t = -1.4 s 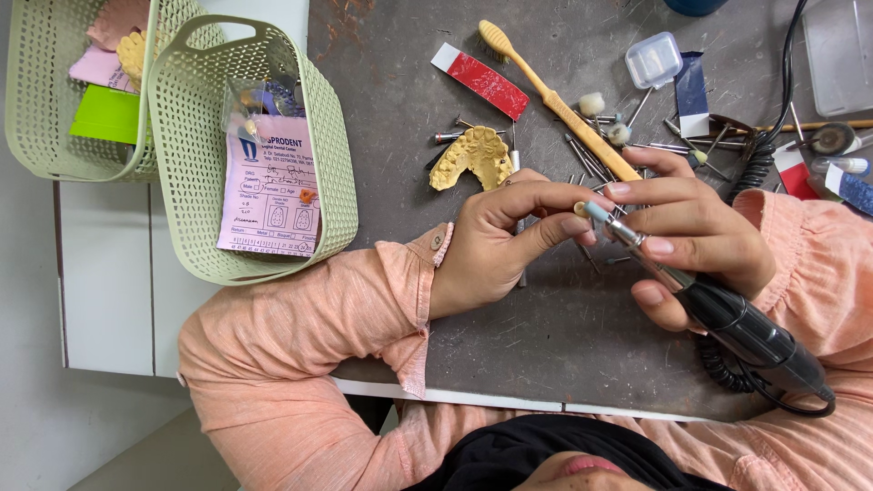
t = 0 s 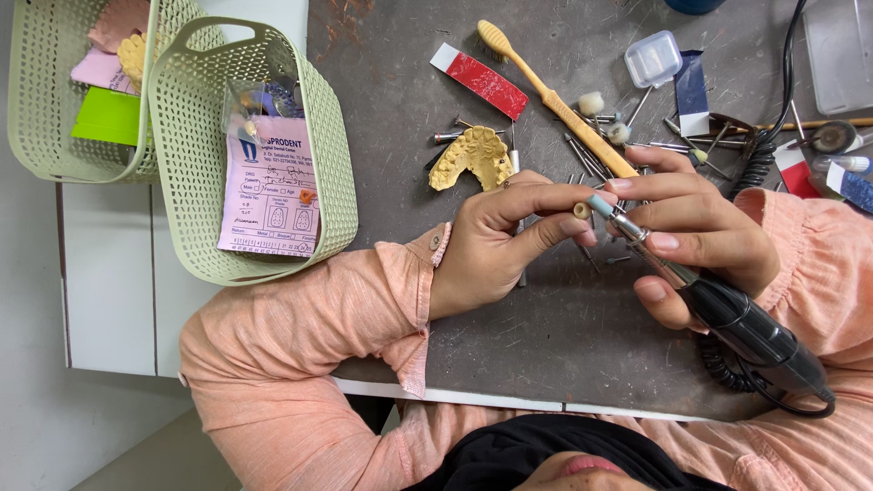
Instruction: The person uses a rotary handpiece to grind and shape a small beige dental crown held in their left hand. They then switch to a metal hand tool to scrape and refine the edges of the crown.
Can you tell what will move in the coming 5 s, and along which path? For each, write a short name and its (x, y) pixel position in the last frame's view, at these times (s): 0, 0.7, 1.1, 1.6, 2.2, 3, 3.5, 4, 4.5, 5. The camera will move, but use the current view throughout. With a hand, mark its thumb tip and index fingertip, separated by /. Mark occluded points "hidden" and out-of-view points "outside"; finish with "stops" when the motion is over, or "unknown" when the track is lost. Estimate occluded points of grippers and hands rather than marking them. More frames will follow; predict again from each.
left hand: (573, 231)/(595, 204) (575, 230)/(600, 205) (576, 230)/(603, 209) (575, 229)/(595, 203) (578, 232)/(593, 203) (576, 237)/(582, 217) stops
right hand: (638, 286)/(661, 242) (641, 287)/(661, 241) (632, 301)/(650, 258) (644, 285)/(662, 240) (641, 289)/(658, 244) (643, 287)/(660, 247) (649, 283)/(664, 239) (646, 297)/(664, 253) (640, 299)/(656, 257) (645, 287)/(665, 244)

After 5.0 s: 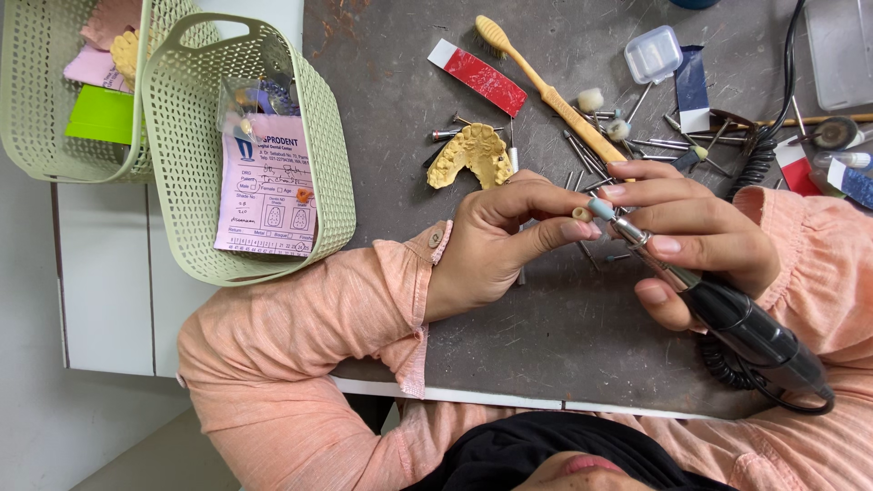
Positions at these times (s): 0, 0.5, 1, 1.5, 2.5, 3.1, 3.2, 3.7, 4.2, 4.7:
left hand: (577, 237)/(585, 221) (575, 235)/(594, 217) (573, 234)/(593, 212) (573, 235)/(598, 207) (579, 238)/(596, 217) (580, 238)/(593, 218) (579, 239)/(597, 211) (580, 241)/(595, 219) (580, 242)/(590, 220) (580, 246)/(586, 224)
right hand: (645, 287)/(666, 243) (640, 295)/(658, 257) (638, 297)/(654, 260) (643, 286)/(665, 245) (643, 301)/(659, 259) (650, 287)/(667, 249) (649, 290)/(666, 253) (641, 304)/(657, 267) (649, 291)/(666, 250) (646, 300)/(667, 259)

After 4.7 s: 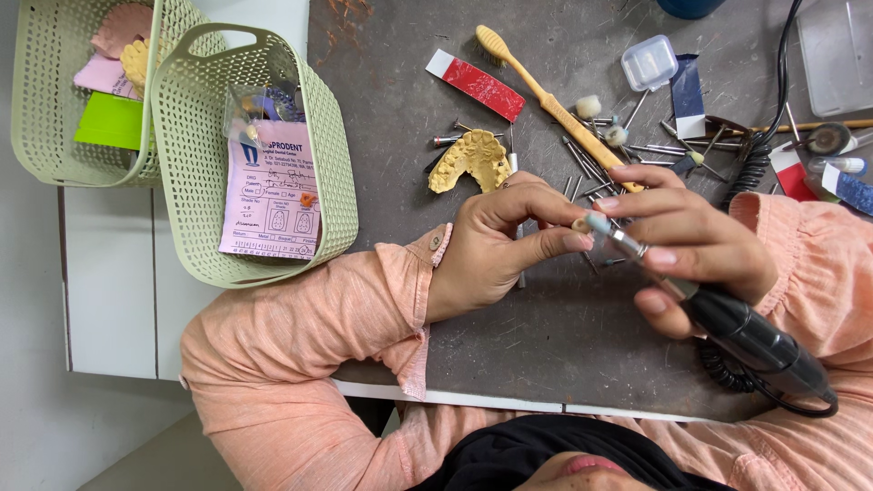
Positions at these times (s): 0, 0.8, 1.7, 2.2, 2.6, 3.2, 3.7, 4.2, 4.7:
black rotary handpiece: (715, 311) (711, 314) (713, 310) (730, 285) (740, 290) (719, 300) (712, 305) (713, 291) (711, 289)
small beige dental crown: (580, 225) (575, 227) (575, 221) (580, 219) (583, 223) (574, 197) stops
left hand: (577, 247)/(583, 226) (572, 253)/(579, 231) (573, 245)/(576, 223) (577, 242)/(585, 220) (581, 243)/(598, 217) (566, 218)/(586, 187) (563, 207)/(583, 177) (562, 213)/(574, 195) (561, 218)/(573, 196)
right hand: (642, 299)/(660, 257) (642, 307)/(653, 269) (640, 305)/(652, 263) (660, 264)/(682, 217) (669, 262)/(694, 219) (645, 286)/(666, 243) (636, 285)/(656, 245) (636, 267)/(659, 222) (635, 266)/(658, 227)

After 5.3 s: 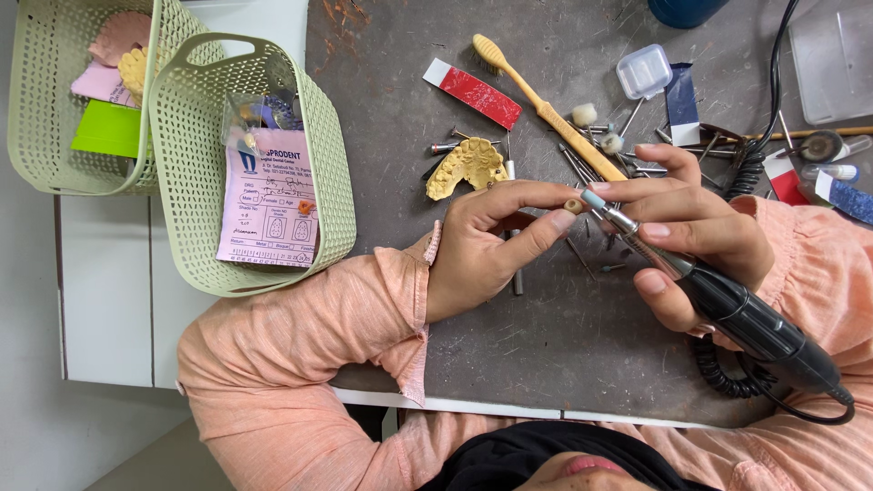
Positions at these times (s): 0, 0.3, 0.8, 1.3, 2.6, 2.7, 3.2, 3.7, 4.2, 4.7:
left hand: (562, 224)/(575, 201) (562, 225)/(576, 202) (563, 225)/(582, 203) (563, 228)/(586, 205) (556, 215)/(586, 205) (552, 212)/(586, 206) (543, 203)/(585, 215) (542, 197)/(572, 223) (556, 213)/(586, 207) (563, 225)/(576, 211)
right hand: (640, 275)/(656, 232) (637, 276)/(659, 237) (644, 271)/(667, 231) (639, 278)/(657, 238) (654, 266)/(678, 220) (653, 270)/(677, 223) (650, 277)/(671, 230) (648, 273)/(667, 226) (652, 273)/(675, 222) (639, 278)/(657, 234)

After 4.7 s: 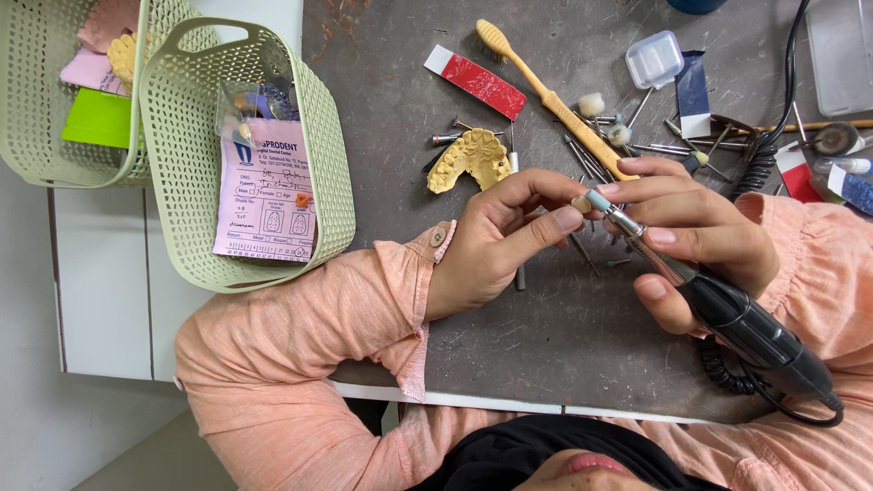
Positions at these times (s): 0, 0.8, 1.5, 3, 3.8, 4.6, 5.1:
right hand: (645, 277)/(665, 232) (634, 279)/(653, 237) (640, 271)/(656, 229) (630, 281)/(642, 243) (640, 264)/(665, 221) (636, 272)/(658, 233) (634, 277)/(653, 236)

